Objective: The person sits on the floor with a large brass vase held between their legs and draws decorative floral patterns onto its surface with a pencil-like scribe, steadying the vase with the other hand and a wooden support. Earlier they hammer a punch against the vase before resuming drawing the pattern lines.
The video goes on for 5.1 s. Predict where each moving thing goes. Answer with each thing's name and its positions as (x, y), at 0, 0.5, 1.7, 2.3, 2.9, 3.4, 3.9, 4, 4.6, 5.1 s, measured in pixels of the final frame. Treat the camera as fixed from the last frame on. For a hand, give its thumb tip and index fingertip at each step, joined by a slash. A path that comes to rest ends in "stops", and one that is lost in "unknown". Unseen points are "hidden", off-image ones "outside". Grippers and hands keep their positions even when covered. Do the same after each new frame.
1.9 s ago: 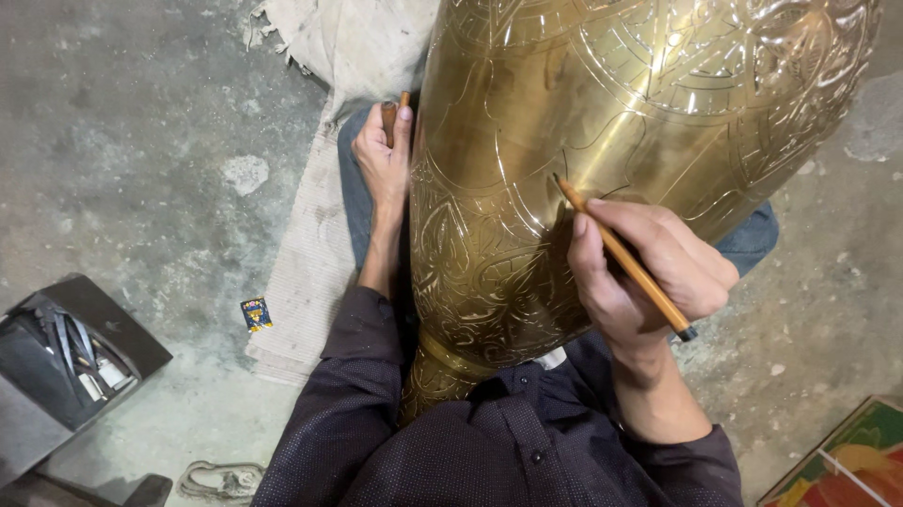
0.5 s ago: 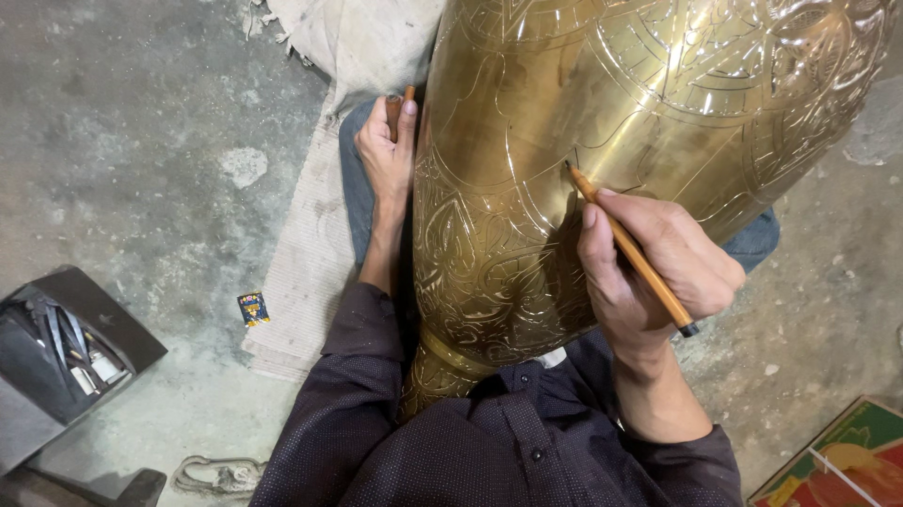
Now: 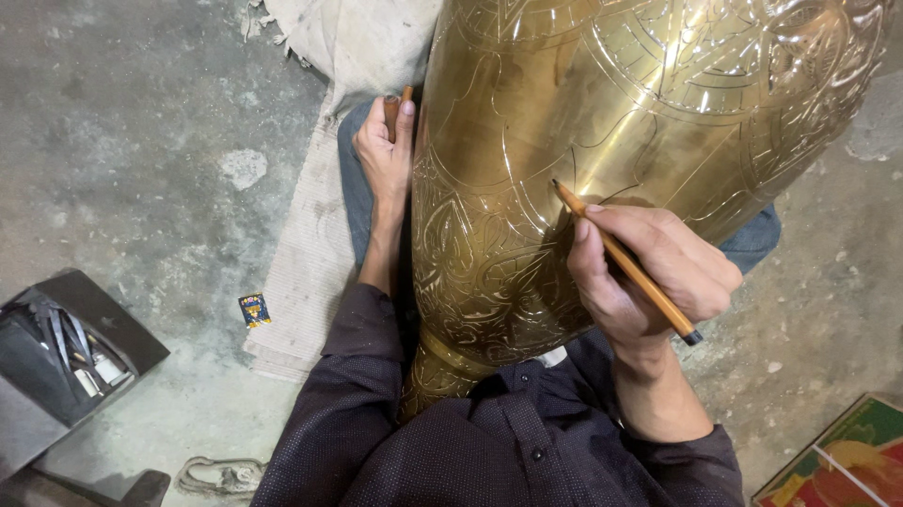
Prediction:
orange marker pen: (626, 262) (620, 251) (614, 250) (612, 258) (609, 254) (606, 254) (607, 259) (610, 262) (620, 277) (629, 292)
right hand: (587, 206)/(595, 202) (584, 197)/(591, 194) (580, 198)/(586, 195) (574, 208)/(581, 202) (573, 203)/(579, 199) (571, 206)/(578, 200) (570, 210)/(578, 205) (573, 215)/(580, 209) (581, 225)/(589, 223) (592, 241)/(603, 237)

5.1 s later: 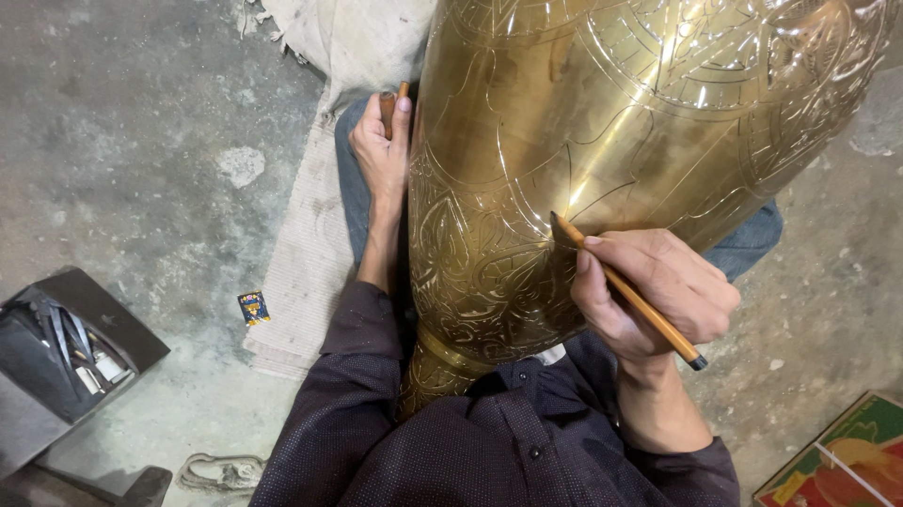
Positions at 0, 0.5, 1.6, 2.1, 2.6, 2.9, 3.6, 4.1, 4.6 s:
large engraved brass vase: (594, 142) (593, 149) (594, 154) (589, 154) (605, 158) (603, 156) (606, 150) stops
orange marker pen: (626, 290) (686, 315) (751, 303) (798, 291) (708, 202) (561, 99) (513, 21) (479, 91) (412, 219)
left hand: (407, 75)/(400, 100) (404, 81)/(400, 100) (402, 78)/(400, 102) (397, 76)/(393, 102) (394, 77)/(392, 104) (395, 79)/(394, 104) (393, 74)/(391, 101) (393, 78)/(390, 106) (367, 88)/(379, 91)
right hand: (589, 239)/(600, 235) (664, 280)/(667, 268) (742, 320)/(752, 257) (785, 306)/(823, 245) (613, 232)/(700, 123) (495, 180)/(538, 27) (445, 145)/outside (437, 198)/(444, 30) (402, 294)/(386, 162)

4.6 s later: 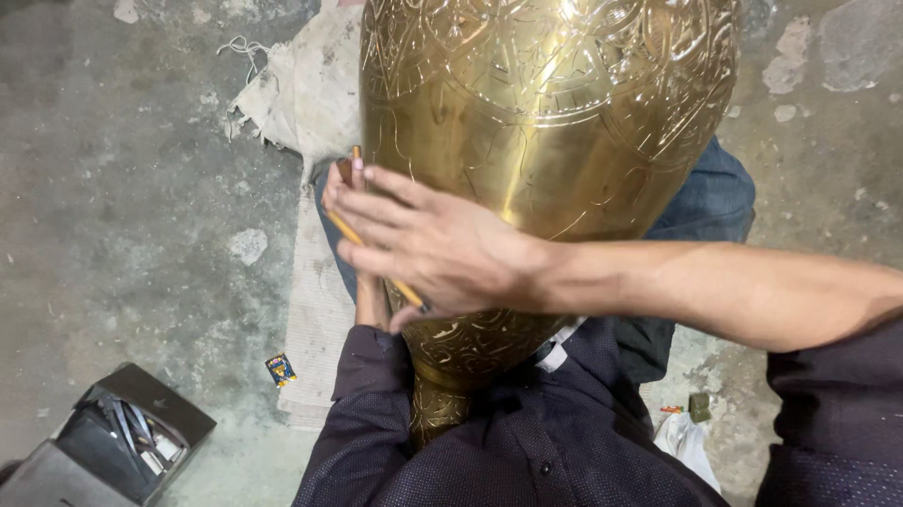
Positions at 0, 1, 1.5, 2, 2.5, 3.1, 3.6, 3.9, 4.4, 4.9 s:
large engraved brass vase: (522, 161) (525, 168) (538, 167) (541, 161) (525, 157) (534, 158) stops
orange marker pen: (375, 259) (480, 96) (395, 260) (544, 100) (681, 210) (725, 274) (711, 315) (711, 318) (684, 324) (672, 321)
small orange pen cap: (357, 152) (352, 154) (352, 154) (352, 154) (352, 154) (322, 153) (567, 307) (580, 312) (594, 321) (600, 324)
wooden-handled engraving tool: (344, 170) (343, 172) (339, 170) (339, 173) (342, 172) (310, 175) (525, 311) (538, 314) (557, 325) (566, 330)
left hand: (334, 156)/(347, 156) (350, 138)/(355, 161) (364, 155)/(364, 174) (352, 142)/(353, 167) (352, 141)/(359, 156) (325, 146)/(336, 155) (554, 318)/(562, 297) (570, 327)/(572, 307) (567, 334)/(583, 310) (583, 338)/(589, 318)
right hand: (381, 328)/(341, 216) (440, 201)/(446, 58) (402, 333)/(369, 217) (487, 172)/(505, 4) (779, 233)/(641, 178) (704, 275)/(693, 259) (678, 319)/(664, 302) (676, 322)/(663, 309) (648, 330)/(643, 310) (624, 325)/(626, 311)

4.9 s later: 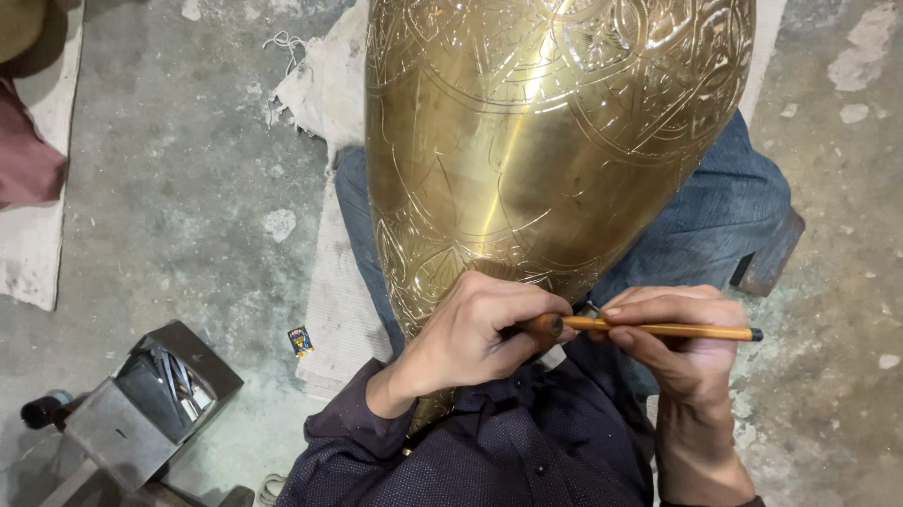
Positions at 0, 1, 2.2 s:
orange marker pen: (663, 328) (690, 332) (693, 333)
small orange pen cap: (578, 323) (587, 334) (700, 316)
wooden-handled engraving tool: (543, 325) (555, 342) (295, 116)
left hand: (560, 335)/(568, 315) (582, 338)/(586, 326) (312, 126)/(312, 136)
right hand: (612, 327)/(617, 313) (605, 330)/(613, 321) (672, 339)/(691, 335)

